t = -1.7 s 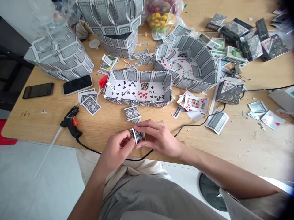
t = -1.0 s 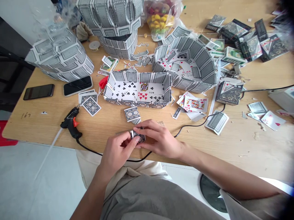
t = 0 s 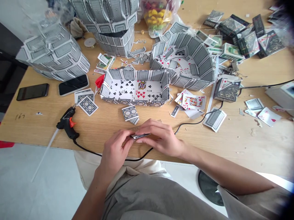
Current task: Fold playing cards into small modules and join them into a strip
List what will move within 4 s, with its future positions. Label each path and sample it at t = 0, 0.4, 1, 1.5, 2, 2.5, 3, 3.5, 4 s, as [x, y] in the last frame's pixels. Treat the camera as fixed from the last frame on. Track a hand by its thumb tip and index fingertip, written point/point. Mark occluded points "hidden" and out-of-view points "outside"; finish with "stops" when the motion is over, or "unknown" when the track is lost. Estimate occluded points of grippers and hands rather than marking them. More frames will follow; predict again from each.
folded playing card module: [140, 136] [139, 137] [135, 133] [133, 137] [137, 135] [133, 140] [139, 141] [129, 135] [119, 128]
left hand: [132, 137]/[135, 135] [136, 138]/[136, 135] [131, 136]/[132, 133] [134, 139]/[136, 136] [132, 136]/[134, 136] [128, 131]/[128, 139] [130, 134]/[128, 146] [118, 130]/[118, 142] [108, 127]/[110, 136]
right hand: [139, 144]/[135, 136] [139, 144]/[136, 136] [137, 141]/[134, 131] [139, 138]/[137, 135] [139, 140]/[136, 135] [136, 139]/[137, 139] [139, 130]/[138, 127] [143, 122]/[139, 122] [139, 125]/[138, 120]

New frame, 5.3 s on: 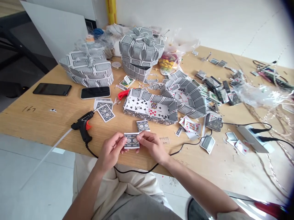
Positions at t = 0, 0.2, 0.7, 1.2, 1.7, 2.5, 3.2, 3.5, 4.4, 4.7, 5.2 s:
folded playing card module: [131, 141] [134, 145] [132, 143] [128, 137] [127, 128] [141, 128] stops
nine of spades playing card: [106, 112] [106, 112] [106, 112] [106, 112] [106, 112] [106, 111] [113, 117] [136, 139] [140, 142] stops
ten of spades playing card: [104, 106] [104, 106] [104, 106] [104, 106] [104, 106] [104, 106] [104, 106] [104, 106] [112, 109] stops
left hand: [126, 138]/[127, 144] [128, 140]/[126, 148] [130, 144]/[125, 155] [126, 139]/[122, 150] [122, 128]/[118, 132] [118, 118]/[114, 114] [103, 117]/[105, 114] [123, 136]/[123, 134] [123, 119]/[120, 111] [121, 117]/[117, 109] [118, 116]/[117, 116]
right hand: [137, 136]/[137, 143] [138, 134]/[140, 146] [140, 133]/[143, 146] [136, 143]/[144, 157] [149, 131]/[145, 127] [149, 134]/[143, 132] [148, 136]/[143, 133] [142, 144]/[141, 144] [143, 141]/[146, 147] stops

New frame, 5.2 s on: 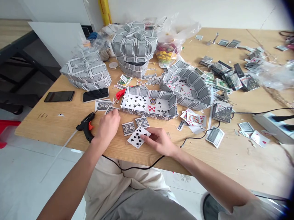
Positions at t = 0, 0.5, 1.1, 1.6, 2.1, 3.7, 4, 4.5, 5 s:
nine of spades playing card: [139, 137] [139, 136] [138, 136] [139, 137] [140, 138] [139, 132] [138, 131] [131, 131] [131, 131]
ten of spades playing card: [112, 111] [118, 129] [133, 135] [133, 135] [135, 139] [137, 134] [139, 135] [141, 132] hidden
left hand: [117, 115]/[117, 115] [113, 127]/[110, 125] [131, 133]/[129, 132] [133, 134]/[131, 132] [135, 136]/[133, 134] [128, 133]/[134, 136] [137, 135]/[139, 132] [130, 132]/[131, 131] [129, 132]/[130, 135]
right hand: [140, 136]/[145, 142] [140, 134]/[141, 131] [140, 138]/[138, 132] [140, 138]/[138, 131] [140, 140]/[140, 134] [143, 131]/[146, 130] [143, 133]/[144, 129] [146, 131]/[147, 130] unknown

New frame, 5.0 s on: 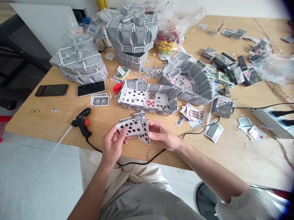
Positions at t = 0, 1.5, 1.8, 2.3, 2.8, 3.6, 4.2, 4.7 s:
nine of spades playing card: [129, 127] [134, 131] stops
left hand: [126, 128]/[128, 131] [134, 131]/[130, 127] stops

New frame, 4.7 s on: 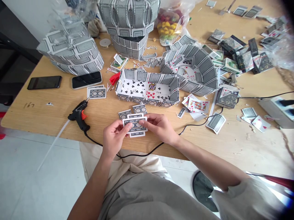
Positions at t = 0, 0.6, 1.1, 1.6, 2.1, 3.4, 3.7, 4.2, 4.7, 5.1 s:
nine of spades playing card: [135, 125] [135, 125] [135, 125] [135, 126] [135, 125] [136, 127] [136, 127] [136, 129] [138, 131] [139, 132]

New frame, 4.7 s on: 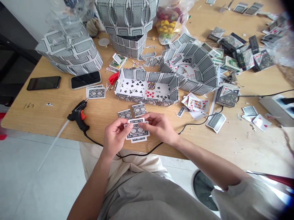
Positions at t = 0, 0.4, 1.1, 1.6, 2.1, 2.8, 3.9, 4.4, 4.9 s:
nine of spades playing card: [137, 131] [138, 131] [139, 131] [137, 130] [141, 120] [146, 135] stops
ten of spades playing card: [138, 131] [139, 132] [139, 133] [139, 132] [125, 122] [136, 131] [139, 129] stops
left hand: [132, 124]/[130, 126] [133, 124]/[132, 122] [131, 125]/[134, 123] [132, 121]/[132, 123] [117, 114]/[117, 115] [132, 123]/[133, 119] [135, 121]/[134, 121] [132, 121]/[133, 120] [134, 120]/[135, 124]
right hand: [138, 127]/[139, 122] [139, 127]/[139, 121] [140, 125]/[139, 122] [138, 125]/[136, 121] [145, 114]/[141, 113] [138, 125]/[136, 122] [140, 122]/[139, 119] [141, 121]/[139, 117] [142, 123]/[137, 122]

